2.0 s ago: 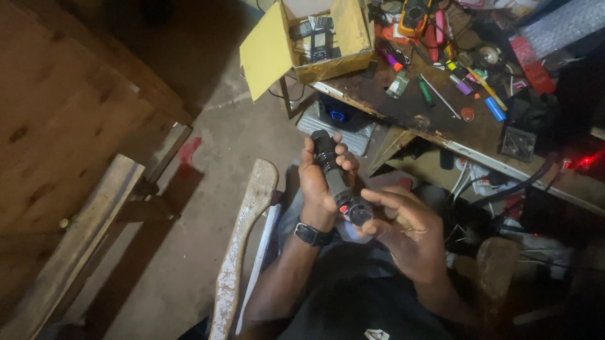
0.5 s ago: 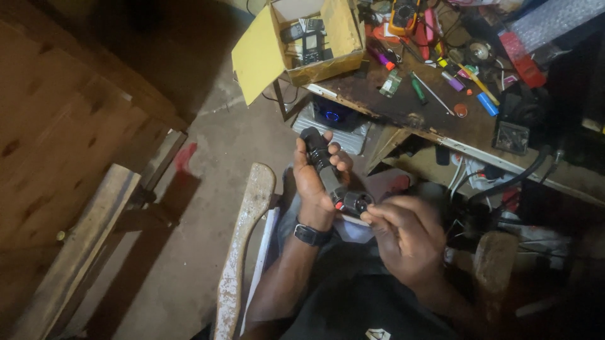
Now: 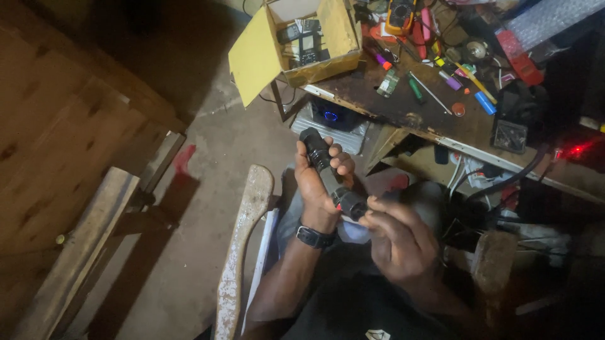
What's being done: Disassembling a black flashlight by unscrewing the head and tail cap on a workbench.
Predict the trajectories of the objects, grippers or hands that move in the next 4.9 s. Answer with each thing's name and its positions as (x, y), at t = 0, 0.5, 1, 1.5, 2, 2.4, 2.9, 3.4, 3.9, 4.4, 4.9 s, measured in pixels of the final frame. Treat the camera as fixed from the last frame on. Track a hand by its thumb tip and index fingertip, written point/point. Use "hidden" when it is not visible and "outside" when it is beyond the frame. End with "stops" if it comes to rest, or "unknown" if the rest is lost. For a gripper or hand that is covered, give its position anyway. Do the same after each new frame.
black flashlight tail cap: (354, 206) (358, 203) (362, 204) (363, 207) (364, 205) (369, 207) (376, 206) (377, 210) (377, 218) (380, 220) (385, 218)
right hand: (370, 224)/(368, 214) (362, 217)/(361, 216) (372, 221)/(378, 207) (367, 225)/(369, 197) (373, 218)/(368, 193) (372, 221)/(368, 192) (383, 214)/(376, 188) (385, 216)/(378, 193) (374, 235)/(377, 212) (371, 225)/(374, 200) (377, 213)/(377, 207)

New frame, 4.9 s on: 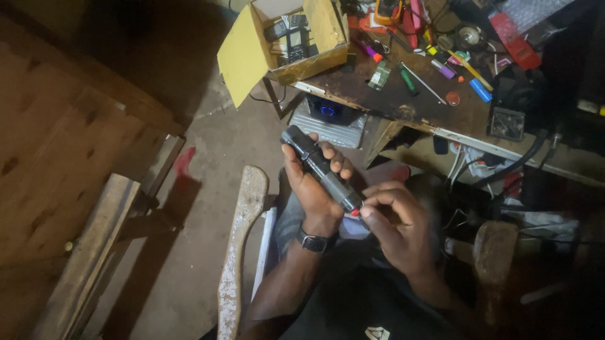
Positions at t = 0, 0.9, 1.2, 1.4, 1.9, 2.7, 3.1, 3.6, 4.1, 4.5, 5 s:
black flashlight tail cap: (372, 215) (371, 214) (374, 214) (372, 215) (371, 212) (373, 212) (373, 214) (377, 215) (374, 219) (367, 219) (360, 210)
left hand: (285, 149)/(316, 135) (286, 148)/(315, 135) (280, 150)/(309, 136) (280, 149)/(308, 141) (282, 148)/(307, 135) (282, 152)/(302, 134) (284, 153)/(300, 135) (294, 154)/(304, 142) (319, 146)/(328, 160) (325, 150)/(330, 173) (300, 147)/(319, 160)
right hand: (364, 211)/(365, 204) (368, 212)/(379, 204) (357, 224)/(380, 204) (356, 219)/(372, 205) (358, 218)/(374, 196) (353, 207)/(372, 191) (352, 212)/(372, 198) (355, 211)/(375, 195) (374, 230)/(381, 207) (366, 229)/(373, 198) (382, 198)/(361, 181)

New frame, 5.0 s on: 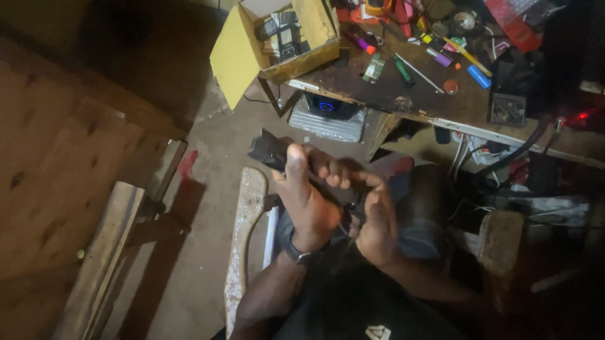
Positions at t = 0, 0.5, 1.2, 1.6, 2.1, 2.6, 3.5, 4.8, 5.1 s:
black flashlight: (309, 177) (331, 159) (335, 174) (339, 171) (336, 173) (318, 179) (318, 157) (309, 186) (307, 186)
black flashlight tail cap: (356, 208) (378, 195) (367, 217) (369, 204) (375, 201) (362, 207) (366, 188) (360, 211) (356, 209)
left hand: (289, 149)/(309, 161) (307, 125)/(321, 125) (332, 154)/(336, 148) (356, 151)/(351, 156) (348, 152)/(344, 156) (320, 166)/(325, 190) (282, 134)/(298, 126) (297, 157)/(299, 167) (299, 162)/(292, 173)
right hand: (377, 195)/(357, 179) (395, 187)/(371, 168) (354, 235)/(353, 199) (346, 215)/(354, 213) (352, 212)/(355, 206) (334, 224)/(342, 220) (348, 196)/(362, 179) (358, 200)/(361, 201) (348, 204)/(359, 208)

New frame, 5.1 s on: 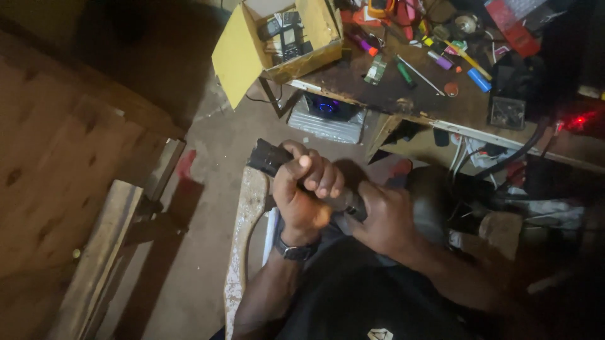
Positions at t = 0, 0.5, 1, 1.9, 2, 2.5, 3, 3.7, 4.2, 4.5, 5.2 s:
black flashlight: (313, 185) (320, 177) (338, 184) (365, 171) (364, 171) (364, 179) (371, 185) (385, 199) (411, 214) (405, 217) (394, 223)
black flashlight tail cap: (360, 209) (366, 212) (385, 223) (400, 218) (398, 217) (396, 224) (404, 235) (426, 247) (470, 268) (447, 279) (436, 289)
left hand: (306, 161)/(300, 171) (307, 154)/(320, 155) (269, 150)/(321, 153) (351, 172)/(357, 138) (353, 176)/(358, 139) (352, 184)/(364, 142) (357, 191)/(376, 154) (361, 193)/(392, 153) (373, 201)/(412, 170) (368, 199)/(410, 172) (362, 205)/(411, 175)
right hand: (352, 204)/(364, 207) (346, 208)/(360, 208) (370, 226)/(362, 202) (385, 213)/(382, 190) (385, 215)/(382, 191) (375, 225)/(391, 191) (378, 242)/(395, 199) (405, 250)/(416, 210) (436, 272)/(455, 231) (409, 274)/(438, 244) (419, 285)/(433, 261)

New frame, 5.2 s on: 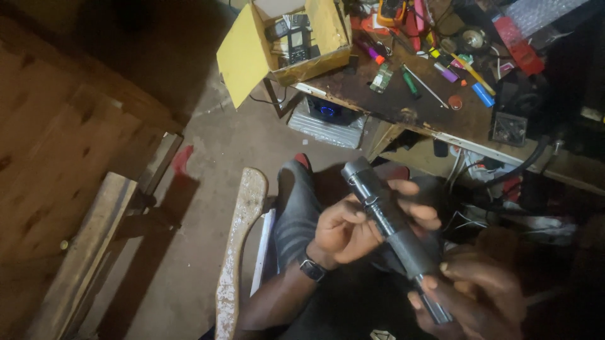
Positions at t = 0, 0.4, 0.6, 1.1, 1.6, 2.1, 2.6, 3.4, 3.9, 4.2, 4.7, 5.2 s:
black flashlight: (397, 237) (411, 259) (407, 258) (401, 231) (365, 204) (367, 217) (384, 235) (382, 221) (376, 221) (374, 218) (378, 202) (375, 209)
black flashlight tail cap: (436, 306) (451, 324) (443, 323) (459, 294) (397, 246) hidden hidden hidden hidden hidden hidden hidden
left hand: (365, 217)/(416, 189) (362, 198)/(396, 211) (359, 201)/(393, 208) (336, 183)/(368, 174) (334, 162)/(334, 160) (372, 209)/(378, 199) (402, 252)/(397, 244) (434, 213)/(403, 221) (421, 206)/(399, 207) (384, 176)/(402, 167) (388, 175)/(376, 164) (374, 176)/(385, 176)
right hand: (418, 301)/(434, 278) (452, 318)/(454, 293) (449, 325)/(451, 301) (449, 307)/(453, 273) (401, 253)/(400, 224) (390, 260)/(365, 264) (378, 245)/(367, 247) (367, 273)/(371, 277) (367, 267)/(367, 268) (356, 245)/(360, 245) (369, 213)/(371, 200) (352, 236)/(361, 235)

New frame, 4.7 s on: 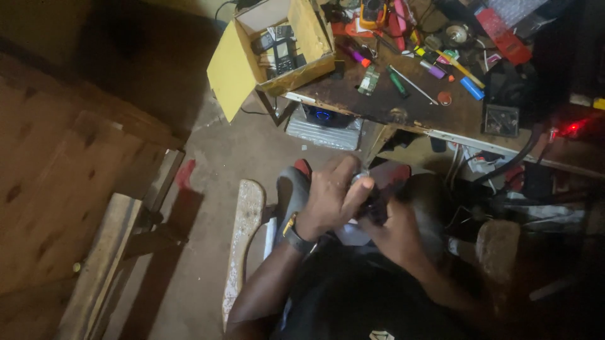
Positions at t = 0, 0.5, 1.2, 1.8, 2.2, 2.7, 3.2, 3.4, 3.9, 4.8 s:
black flashlight: (370, 206) (365, 214) (369, 209) (361, 229) (359, 214) (357, 226) (355, 229) (359, 228) (386, 224) (383, 235)
black flashlight tail cap: hidden hidden hidden hidden hidden hidden hidden (387, 276) (404, 277) hidden
left hand: (373, 180)/(363, 169) (356, 183)/(370, 181) (371, 168)/(385, 191) (361, 185)/(369, 209) (343, 173)/(360, 172) (359, 173)/(371, 180) (358, 183)/(369, 189) (326, 186)/(360, 174) (338, 184)/(345, 157) (393, 205)/(378, 204)
right hand: (364, 217)/(365, 203) (347, 242)/(356, 240) (355, 222)/(357, 204) (346, 257)/(356, 252) (342, 239)/(345, 237) (340, 252)/(354, 249) (357, 260)/(354, 254) (359, 251)/(360, 252) (382, 239)/(377, 248) (379, 254)/(393, 261)

